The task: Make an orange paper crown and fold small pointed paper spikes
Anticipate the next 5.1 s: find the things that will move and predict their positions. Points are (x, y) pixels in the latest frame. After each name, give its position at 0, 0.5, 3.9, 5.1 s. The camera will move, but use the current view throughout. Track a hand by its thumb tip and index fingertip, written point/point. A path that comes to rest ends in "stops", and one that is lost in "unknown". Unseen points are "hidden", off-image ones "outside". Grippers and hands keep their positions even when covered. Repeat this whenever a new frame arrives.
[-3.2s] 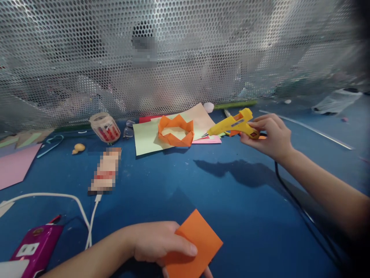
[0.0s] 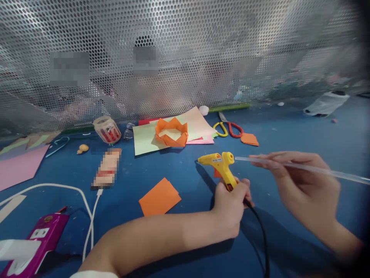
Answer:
yellow hot glue gun: (221, 164) (225, 167) (235, 170) (239, 170)
long translucent glue stick: (306, 168) (305, 166) hidden (317, 179)
left hand: (245, 174)/(241, 175) (250, 182)/(244, 181) (261, 191)/(254, 190) (262, 191)/(253, 192)

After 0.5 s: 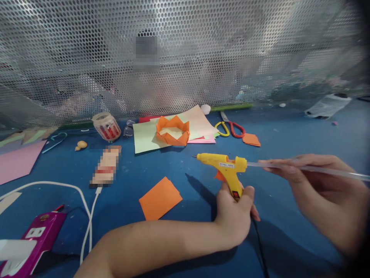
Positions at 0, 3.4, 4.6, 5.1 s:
yellow hot glue gun: (227, 168) (237, 171) (240, 171) (227, 165)
long translucent glue stick: (315, 170) hidden (326, 183) (313, 162)
left hand: (251, 183)/(245, 182) (263, 193)/(255, 191) (263, 193)/(254, 193) (262, 189)/(249, 183)

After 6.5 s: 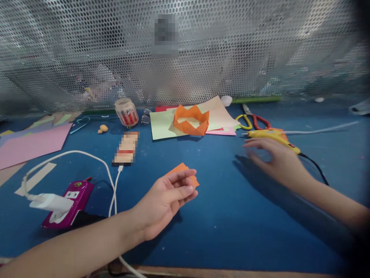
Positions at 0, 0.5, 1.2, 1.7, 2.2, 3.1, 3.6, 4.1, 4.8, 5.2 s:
single orange paper sheet: hidden hidden (195, 185) (197, 186) (196, 185) (200, 186) (202, 187) (209, 184) (205, 189) (204, 190)
left hand: (205, 188)/(193, 175) (175, 185)/(175, 180) (198, 220)/(204, 205) (188, 210)/(199, 201) (189, 209)/(200, 203) (187, 211)/(201, 203) (190, 213)/(200, 203) unknown
right hand: (241, 155)/(241, 146) (193, 187)/(188, 188) (212, 185)/(197, 187) (212, 182)/(193, 181) (211, 181)/(199, 183) (218, 185)/(203, 185) (224, 207)/(203, 194) (226, 188)/(222, 195) (210, 190)/(204, 195) (203, 200)/(204, 197)

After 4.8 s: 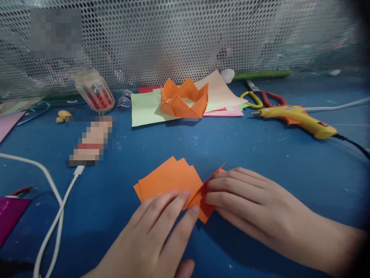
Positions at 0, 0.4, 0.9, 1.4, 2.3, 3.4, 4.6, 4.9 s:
single orange paper sheet: (205, 198) (205, 199) (204, 191) (206, 186) (233, 226) (237, 224) (217, 196) (218, 190)
left hand: (186, 239)/(194, 209) (180, 237)/(195, 209) (170, 234)/(194, 208) (183, 237)/(195, 205) (171, 231)/(201, 209) (182, 233)/(205, 212) (199, 237)/(203, 209) (201, 238)/(202, 209)
right hand: (215, 202)/(204, 207) (204, 223)/(205, 210) (205, 191)/(211, 209) (208, 190)/(215, 203) (209, 193)/(197, 194) (235, 202)/(207, 208) (229, 208)/(216, 214) (227, 214)/(204, 208)

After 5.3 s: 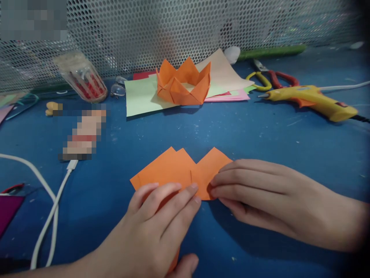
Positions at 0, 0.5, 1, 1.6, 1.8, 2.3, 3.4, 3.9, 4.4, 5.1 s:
single orange paper sheet: (212, 173) (210, 172) (208, 167) (208, 169) (209, 170) (208, 167) hidden (217, 163) (216, 167) (227, 191)
left hand: (186, 234)/(199, 199) (193, 243)/(199, 197) (197, 244)/(198, 198) (199, 243)/(198, 200) (202, 244)/(198, 201) (198, 238)/(196, 197) (195, 244)/(198, 192) (220, 265)/(214, 206) (211, 263)/(214, 206) (197, 231)/(216, 215)
right hand: (225, 194)/(210, 199) (219, 192)/(208, 202) (205, 178)/(208, 193) (205, 178)/(212, 193) (206, 175)/(216, 188) (208, 168)/(223, 181) unknown

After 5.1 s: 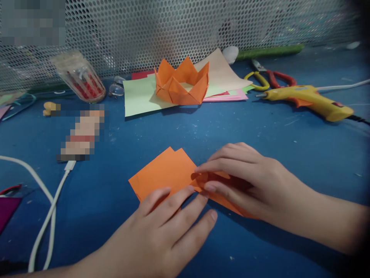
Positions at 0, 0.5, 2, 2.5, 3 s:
single orange paper sheet: (224, 192) (230, 202) (233, 200) stops
left hand: (194, 232)/(213, 215) (187, 229)/(210, 216) (181, 216)/(207, 211) (188, 215)/(209, 208) (184, 221)/(209, 208)
right hand: (204, 177)/(197, 179) (217, 185)/(196, 188) (226, 181)/(206, 195) (223, 180)/(206, 191) (221, 182)/(202, 190)

